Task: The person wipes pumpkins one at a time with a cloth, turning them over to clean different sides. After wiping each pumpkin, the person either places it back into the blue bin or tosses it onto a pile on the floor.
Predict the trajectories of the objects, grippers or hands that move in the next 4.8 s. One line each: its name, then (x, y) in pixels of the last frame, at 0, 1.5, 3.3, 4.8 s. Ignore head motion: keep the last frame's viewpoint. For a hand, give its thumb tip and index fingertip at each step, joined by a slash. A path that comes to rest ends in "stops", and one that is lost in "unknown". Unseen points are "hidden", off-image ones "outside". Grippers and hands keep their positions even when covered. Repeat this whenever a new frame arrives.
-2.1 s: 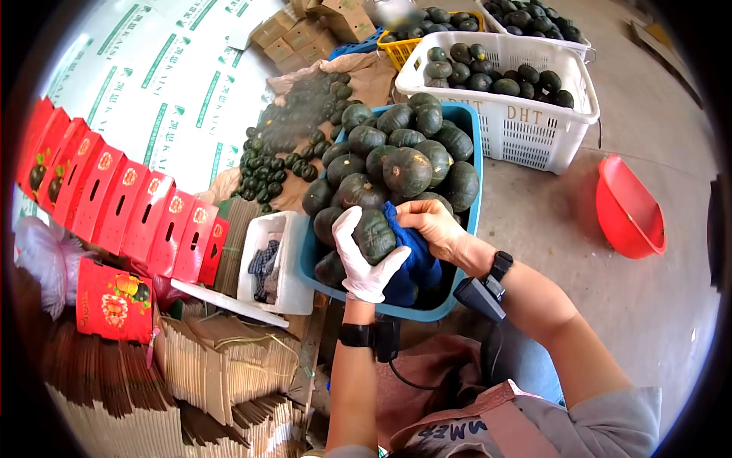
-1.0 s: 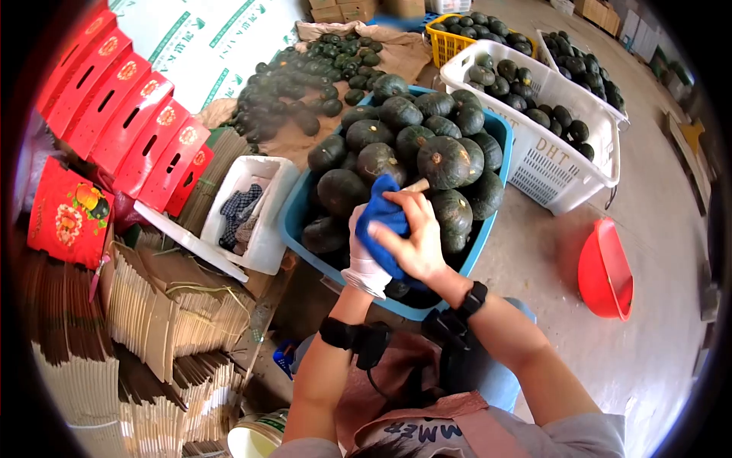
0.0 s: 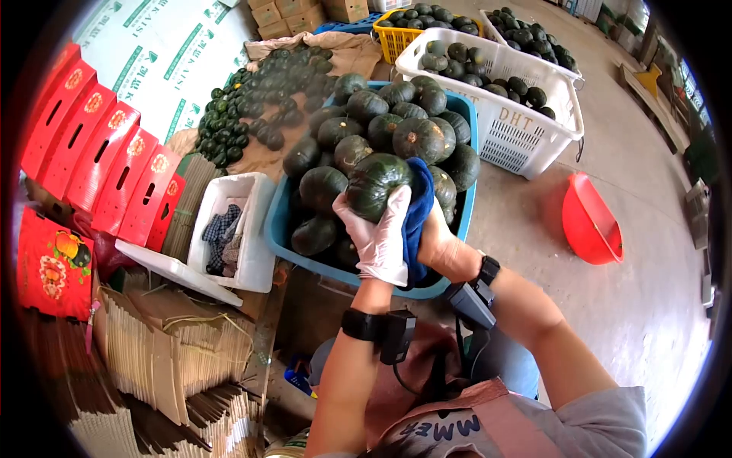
blue cloth: (417, 212) (429, 232) (399, 171) (384, 220)
dark green pumpkin: (379, 187) (402, 196) (376, 169) (342, 186)
left hand: (403, 185)/(360, 181) (417, 220)/(387, 160) (366, 183)/(355, 159) (324, 180)/(319, 160)
right hand: (416, 167)/(377, 174) (426, 167)/(409, 164) (393, 204)/(393, 162) (376, 207)/(366, 177)

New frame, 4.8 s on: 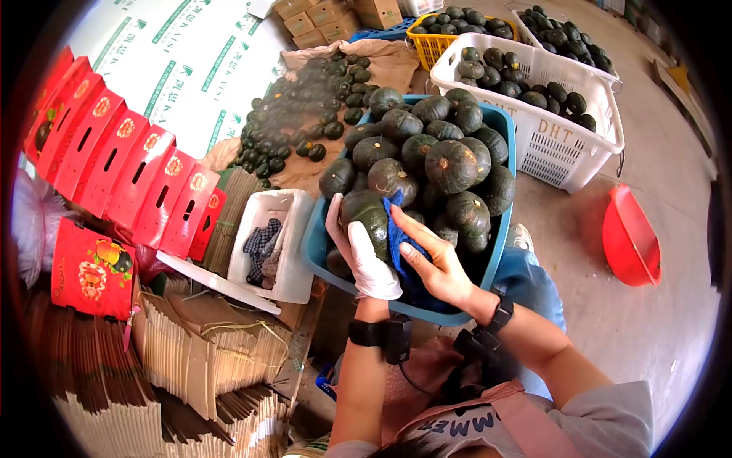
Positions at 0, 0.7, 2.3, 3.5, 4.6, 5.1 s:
blue cloth: (407, 258) (440, 261) (422, 264) (432, 239) (450, 235) (419, 220)
dark green pumpkin: (366, 223) (416, 223) (399, 229) (389, 213) hidden hidden
dark green pumpkin: (391, 181) (391, 181) (391, 181) hidden (394, 187) (389, 211)
left hand: (347, 220)/(344, 195) (424, 238)/(381, 194) (403, 220)/(391, 195) (403, 234)/(372, 215) (402, 174)/(363, 164) (387, 210)/(374, 193)
right hand: (400, 245)/(390, 213) (443, 187)/(415, 194) (417, 198)/(397, 203) (413, 195)/(402, 186) (466, 191)/(442, 189) (417, 224)/(417, 197)

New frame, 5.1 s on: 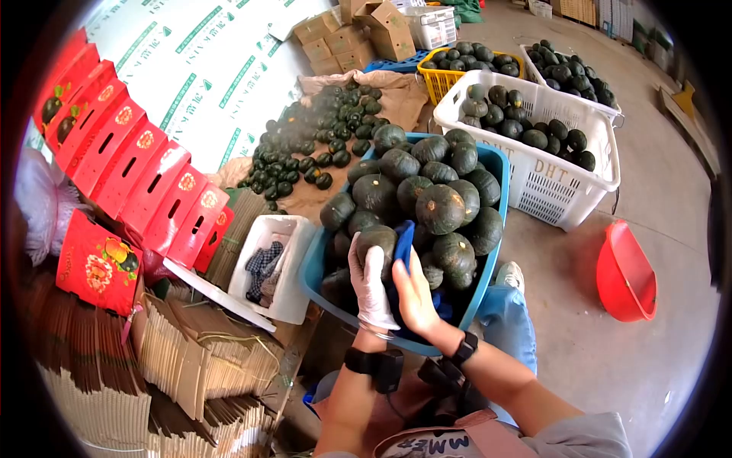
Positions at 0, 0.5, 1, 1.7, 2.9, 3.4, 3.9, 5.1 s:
blue cloth: (401, 258) (404, 275) (420, 298) (424, 293) (428, 284) (416, 293) (421, 276) (403, 294)
dark green pumpkin: (376, 247) (406, 275) (400, 261) (405, 271) (406, 288) (391, 276) (392, 272) (338, 212)
left hand: (373, 247)/(364, 230) (401, 279)/(391, 240) (404, 269)/(390, 239) (423, 284)/(386, 257) (409, 283)/(400, 258) (392, 262)/(379, 248) (407, 270)/(385, 241) (331, 202)/(334, 196)
right hand: (398, 261)/(403, 236) (409, 219)/(392, 240) (435, 224)/(407, 230) (417, 225)/(401, 235) (412, 230)/(396, 250) (409, 239)/(392, 250) (403, 235)/(399, 238) (412, 250)/(399, 259)

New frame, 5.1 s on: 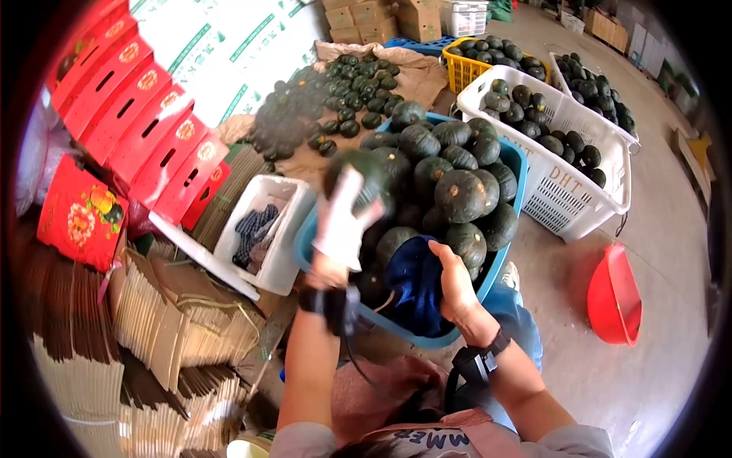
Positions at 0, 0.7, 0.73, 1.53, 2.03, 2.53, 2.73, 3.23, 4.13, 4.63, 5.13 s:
blue cloth: (414, 281) (444, 282) (443, 283) (432, 289) (428, 249) (432, 251) (430, 279) (442, 291) (458, 284) (459, 296) (452, 290)
dark green pumpkin with orange patch: (460, 196) (396, 219) (391, 226) (402, 247) (402, 251) (411, 256) (405, 255) (416, 257) (426, 257) (426, 282) (425, 267)
left hand: (352, 168)/(353, 162) (411, 243)/(389, 187) (408, 249)/(385, 194) (428, 282)/(386, 205) (411, 255)/(390, 210) (418, 241)/(418, 245) (442, 285)/(422, 234) (432, 285)/(398, 215) (433, 280)/(424, 221) (436, 300)/(424, 231) (442, 283)/(421, 239)
right hand: (431, 235)/(414, 242) (470, 221)/(454, 230) (474, 220)/(451, 227) (439, 228)/(410, 229) (408, 257)/(419, 242) (411, 260)/(433, 248) (417, 243)/(434, 239) (450, 235)/(423, 224) (458, 225)/(433, 232) (453, 251)/(429, 247) (464, 231)/(446, 234)

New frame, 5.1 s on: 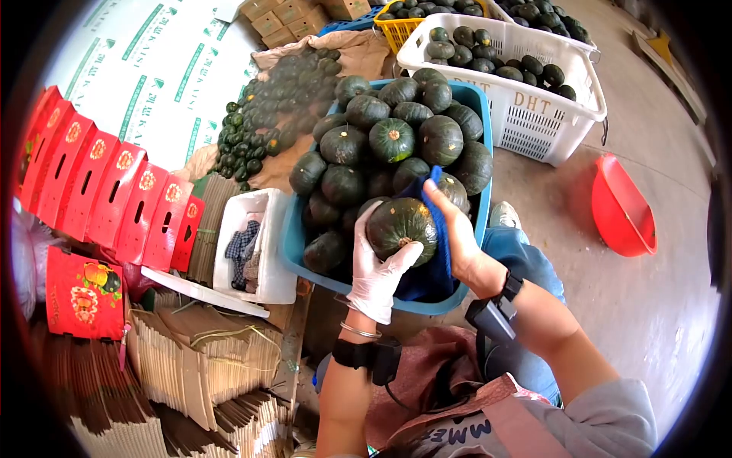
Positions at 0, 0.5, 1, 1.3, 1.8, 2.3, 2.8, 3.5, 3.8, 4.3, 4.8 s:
blue cloth: (436, 246) (441, 246) (422, 207) (403, 209) (439, 204) (428, 191) (405, 206) (401, 221) (406, 218) (404, 233) (410, 208)
dark green pumpkin with orange patch: (401, 231) (416, 262) hidden hidden hidden hidden hidden hidden hidden hidden hidden
dark green pumpkin: (325, 252) (325, 252) (325, 252) (325, 252) (325, 252) (335, 231) (380, 227) (347, 212) (366, 215) (354, 214) (373, 227)
left hand: (419, 242)/(385, 204) (434, 274)/(399, 228) (426, 254)/(404, 243) (373, 219)/(369, 201) (407, 253)/(385, 203) (348, 234)/(329, 216) (398, 228)/(372, 203) (352, 198)/(334, 181) (386, 210)/(359, 182) (342, 202)/(327, 192) (400, 240)/(364, 210)
right hand: (428, 180)/(412, 190) (408, 202)/(403, 215) (452, 144)/(408, 146) (451, 172)/(422, 171) (419, 214)/(415, 183) (403, 210)/(398, 180) (398, 193)/(383, 190) (369, 230)/(380, 183) (379, 232)/(380, 196) (369, 232)/(373, 192) (386, 220)/(382, 181)

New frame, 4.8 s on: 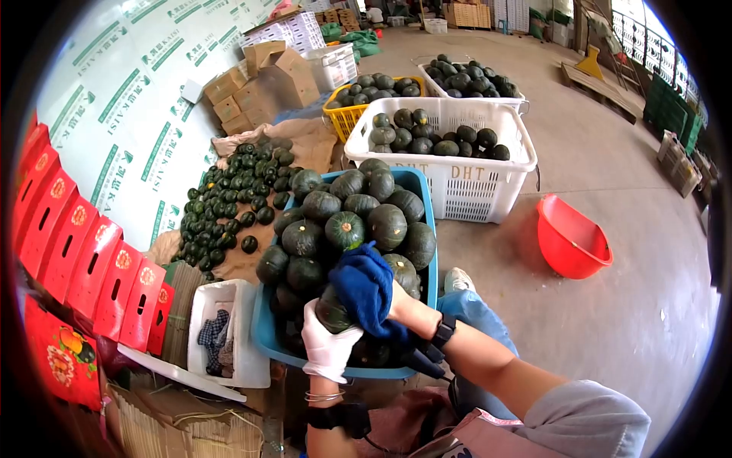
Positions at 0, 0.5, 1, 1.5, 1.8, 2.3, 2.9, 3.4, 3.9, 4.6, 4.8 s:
blue cloth: (366, 289) (379, 278) (390, 293) (388, 292) (393, 295) (394, 324) (381, 319) (380, 314) (357, 305) (383, 284) (384, 298)
dark green pumpkin: (337, 308) (347, 308) (346, 293) (339, 277) (351, 296) (349, 299) (365, 356) hidden hidden hidden hidden
left hand: (362, 316)/(328, 294) (371, 308)/(329, 291) (354, 295)/(337, 283) (352, 302)/(339, 278) (343, 297)/(332, 277) (365, 305)/(326, 279) (367, 338)/(372, 322) (336, 293)/(321, 290) (362, 315)/(326, 293) (335, 288)/(331, 273) (335, 292)/(330, 276)
right hand: (348, 301)/(340, 269) (362, 294)/(350, 264) (376, 302)/(359, 291) (364, 282)/(356, 279) (369, 282)/(366, 271) (366, 320)/(360, 291) (364, 334)/(353, 310) (357, 319)/(360, 306) (349, 307)/(343, 292) (352, 310)/(354, 269) (347, 305)/(354, 267)

